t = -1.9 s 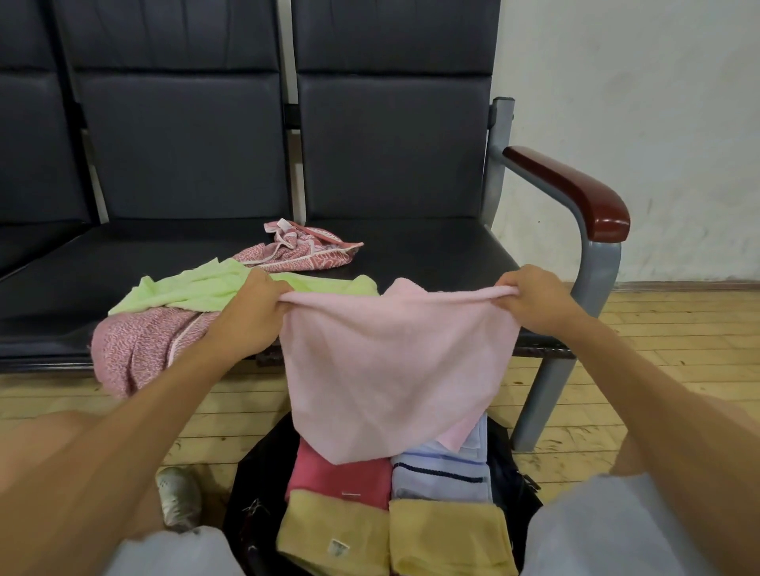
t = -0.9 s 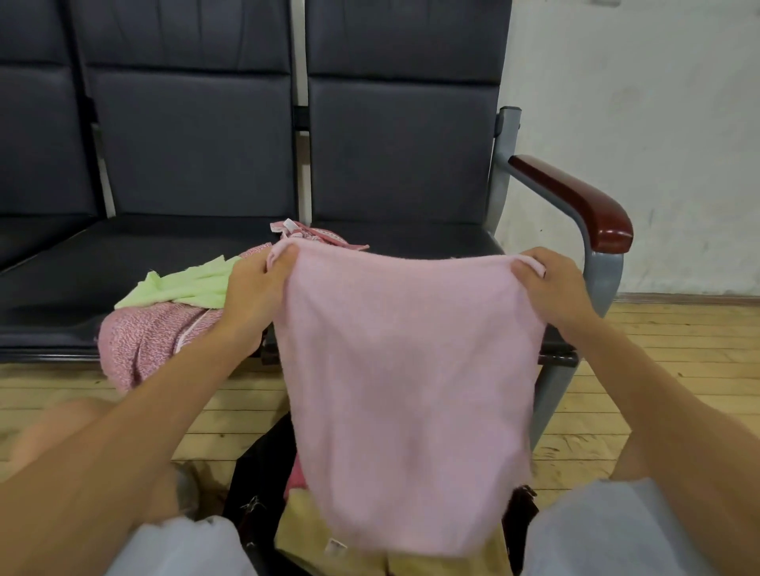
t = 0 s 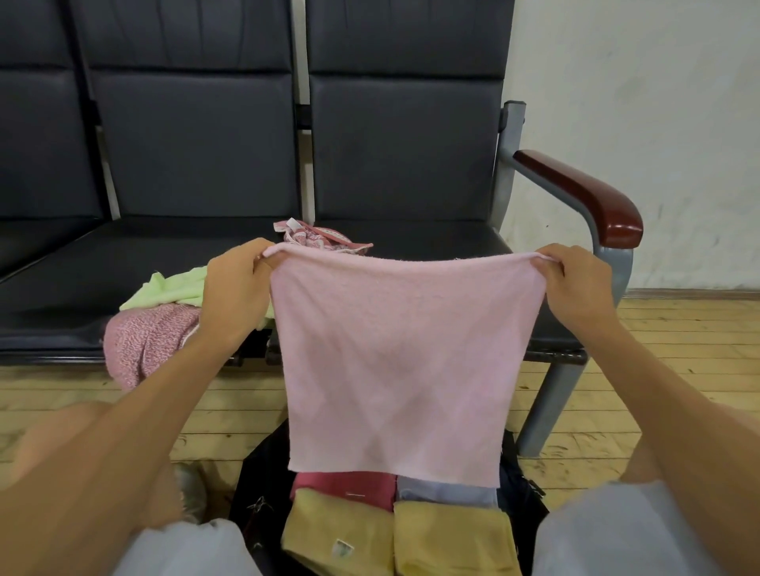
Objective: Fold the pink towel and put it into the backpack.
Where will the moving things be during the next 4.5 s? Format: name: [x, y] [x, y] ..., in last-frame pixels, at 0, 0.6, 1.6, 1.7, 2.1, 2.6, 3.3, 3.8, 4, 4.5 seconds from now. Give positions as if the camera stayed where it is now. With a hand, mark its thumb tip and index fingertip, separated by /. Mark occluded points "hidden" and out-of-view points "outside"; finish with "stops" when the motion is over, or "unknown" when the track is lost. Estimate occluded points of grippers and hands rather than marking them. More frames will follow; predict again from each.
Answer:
plain light pink towel: [401, 362] [396, 347] [395, 349] [393, 349] [388, 340] [399, 326] [404, 294] [410, 316] [407, 315] [393, 291]
left hand: [261, 250]/[274, 260] [272, 257]/[277, 260] [271, 252]/[263, 236] [268, 246]/[261, 234] [260, 236]/[259, 233] [265, 226]/[267, 228] [315, 208]/[315, 207] [324, 302]/[339, 290] [327, 332]/[344, 304] [326, 281]/[339, 279]
right hand: [539, 254]/[534, 251] [534, 249]/[531, 250] [509, 265]/[512, 244] [504, 282]/[508, 254] [528, 255]/[521, 253] [520, 242]/[514, 233] [491, 200]/[480, 198] [493, 278]/[477, 281] [483, 304]/[469, 303] [473, 272]/[463, 269]

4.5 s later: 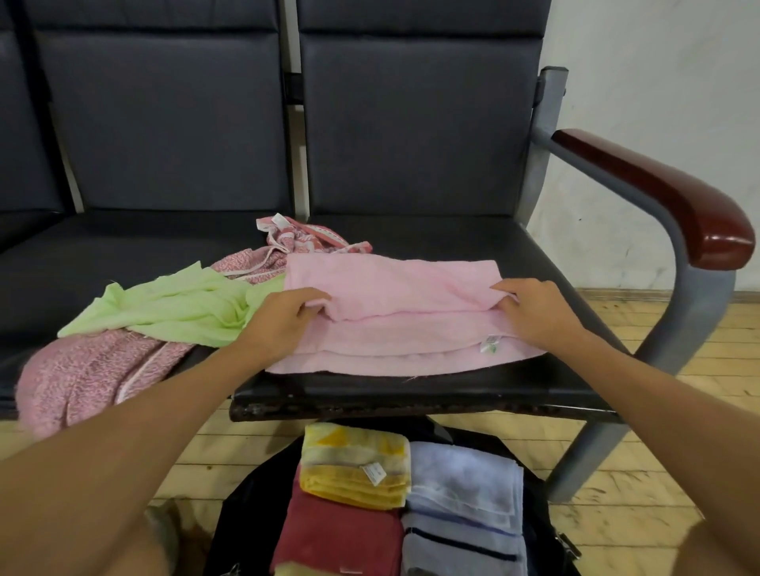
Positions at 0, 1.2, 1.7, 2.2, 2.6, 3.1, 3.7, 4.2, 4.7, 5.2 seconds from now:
plain light pink towel: [401, 316] [406, 326] [410, 356] [460, 360] [470, 383] [457, 360] [424, 343] [413, 351] [404, 372] [392, 484]
left hand: [315, 303]/[331, 300] [307, 333]/[289, 332] [300, 291]/[301, 293] [459, 277]/[446, 277] [518, 351]/[534, 338] [405, 325]/[391, 344] [379, 288]/[354, 272] [359, 349]/[357, 282] [343, 341]/[329, 332] [340, 451]/[347, 459]
right hand: [505, 292]/[492, 285] [503, 329]/[525, 320] [500, 349]/[505, 353] [524, 330]/[507, 335] [521, 316]/[506, 331] [478, 321]/[491, 321] [471, 303]/[461, 301] [449, 363]/[445, 302] [449, 355]/[463, 331] [431, 465]/[440, 473]

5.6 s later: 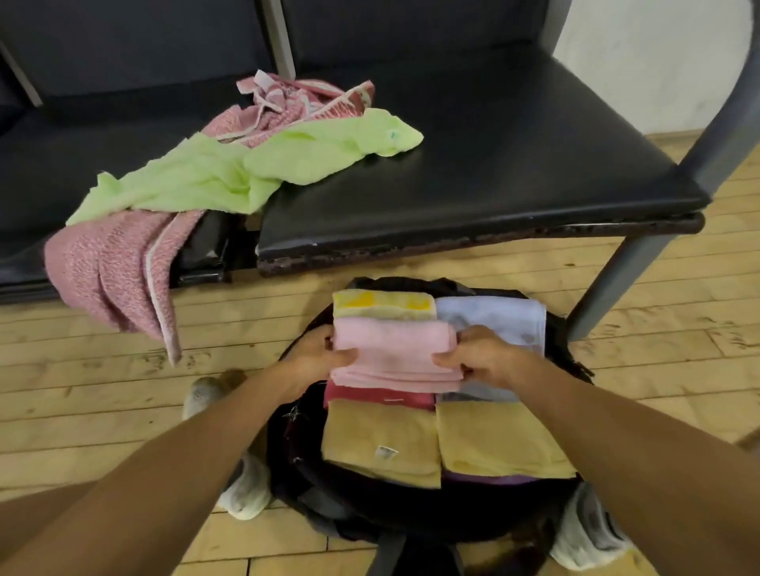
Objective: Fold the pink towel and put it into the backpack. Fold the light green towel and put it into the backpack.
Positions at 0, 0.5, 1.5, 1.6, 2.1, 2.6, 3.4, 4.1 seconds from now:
plain light pink towel: [394, 354] [381, 375] stops
light green towel: [237, 170] [237, 170] [237, 170] [237, 170] [232, 157] [263, 119] [393, 139] [435, 232]
left hand: [358, 354]/[350, 335] [347, 371]/[331, 347] [216, 236]/[231, 230] [189, 223]/[203, 215] [147, 150]/[156, 129] [215, 111]/[233, 94] [377, 107]/[374, 108] [377, 187]/[358, 180]
right hand: [432, 365]/[438, 353] [418, 367]/[428, 369] [308, 192]/[304, 197] [283, 185]/[277, 181] [232, 183]/[243, 181] [329, 40]/[326, 46] [529, 56]/[510, 63] [534, 148]/[511, 141]

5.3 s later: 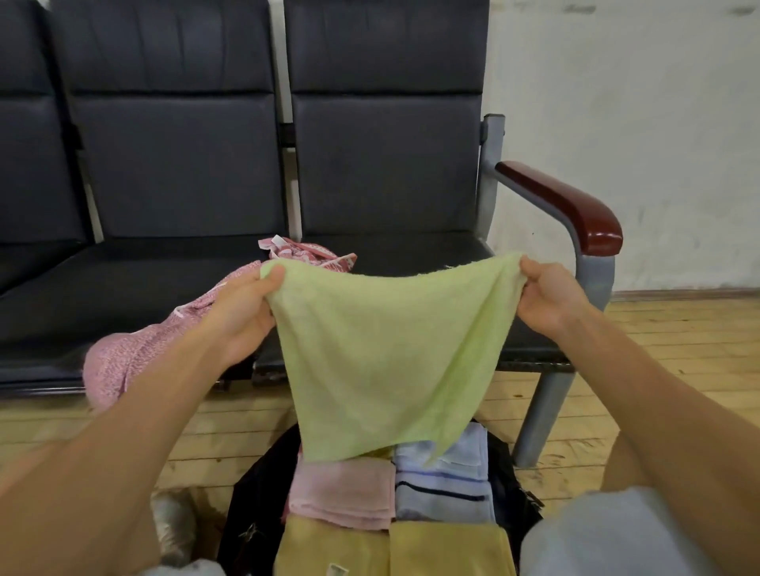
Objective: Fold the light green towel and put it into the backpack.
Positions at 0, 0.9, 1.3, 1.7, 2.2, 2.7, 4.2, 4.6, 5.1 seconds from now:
light green towel: [392, 354] [383, 370] [377, 374] [376, 368] [370, 372] [387, 401] [394, 323] [393, 306] [395, 322]
left hand: [283, 268]/[301, 268] [269, 282]/[272, 286] [267, 290]/[284, 299] [258, 297]/[255, 315] [275, 285]/[285, 299] [293, 274]/[309, 277] [284, 242]/[296, 247] [299, 234]/[308, 241] [310, 289]/[312, 300]
right hand: [513, 262]/[500, 259] [507, 272]/[500, 271] [492, 294]/[491, 280] [497, 286]/[495, 283] [481, 286]/[473, 292] [472, 293]/[457, 301] [499, 242]/[497, 240] [481, 228]/[473, 235] [484, 266]/[479, 273]

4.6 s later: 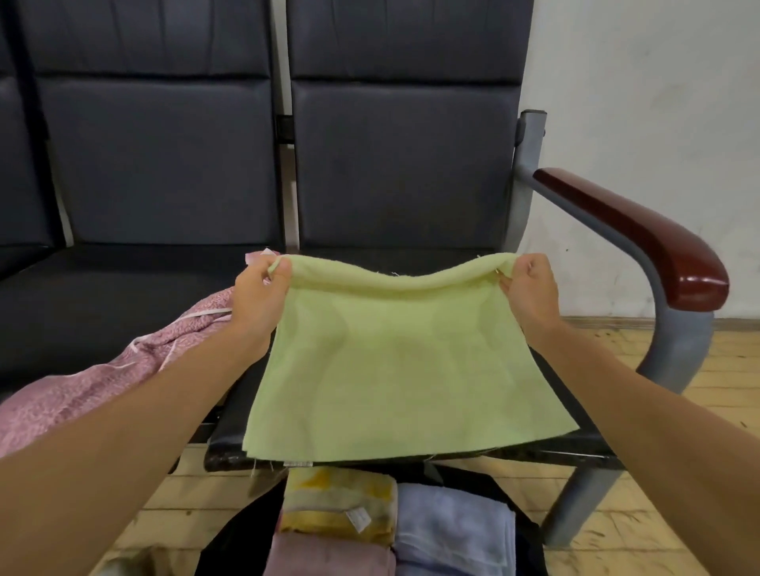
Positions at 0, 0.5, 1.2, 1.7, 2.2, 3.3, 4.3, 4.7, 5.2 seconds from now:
light green towel: [401, 362] [405, 386] [395, 360] [393, 361] [382, 365] [408, 407] [418, 382] [416, 379] [417, 371]
left hand: [282, 261]/[294, 270] [289, 342]/[292, 356] [275, 335]/[276, 347] [273, 364]/[273, 366] [272, 370]/[267, 371] [478, 366]/[478, 373] [370, 344]/[347, 324] [377, 390]/[369, 330] [373, 362]/[351, 360]
right hand: [521, 259]/[510, 267] [527, 314]/[519, 322] [519, 340]/[507, 337] [515, 365]/[519, 377] [480, 369]/[499, 364] [498, 380]/[491, 395] [459, 362]/[465, 327] [459, 391]/[457, 337] [459, 357]/[462, 349]

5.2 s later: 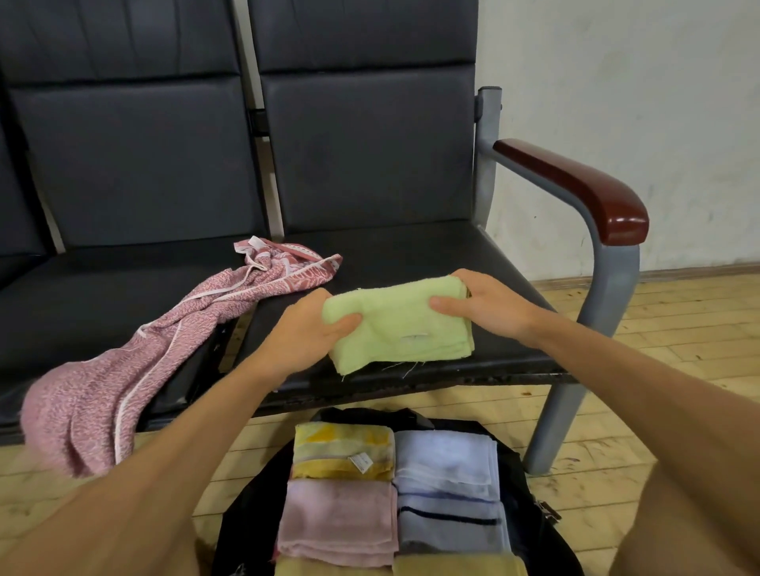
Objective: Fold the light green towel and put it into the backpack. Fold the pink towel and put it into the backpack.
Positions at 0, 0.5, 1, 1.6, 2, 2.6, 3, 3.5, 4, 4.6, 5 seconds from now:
light green towel: [399, 323] [421, 368] [455, 448] [452, 521] [454, 519] [453, 510] stops
speckled pink towel with white trim: [172, 338] [172, 338] [172, 338] [172, 338] [172, 338] [172, 338] [178, 333] [201, 341] [326, 369] [360, 366] [366, 358]
left hand: [358, 312]/[340, 313] [371, 333]/[384, 361] [418, 444]/[407, 452] [407, 508]/[406, 513] [408, 512]/[405, 489] [229, 379]/[242, 379] [146, 393]/[134, 393] [229, 342]/[229, 341] [297, 337]/[309, 338] [317, 348]/[287, 348] [288, 344]/[278, 354]
right hand: [430, 300]/[433, 295] [459, 333]/[453, 358] [499, 457]/[489, 453] [492, 522]/[499, 524] [504, 516]/[524, 516] [321, 369]/[318, 376] [236, 340]/[228, 346] [233, 312]/[227, 331] [367, 308]/[353, 292] [376, 328]/[399, 326] [426, 290]/[419, 300]

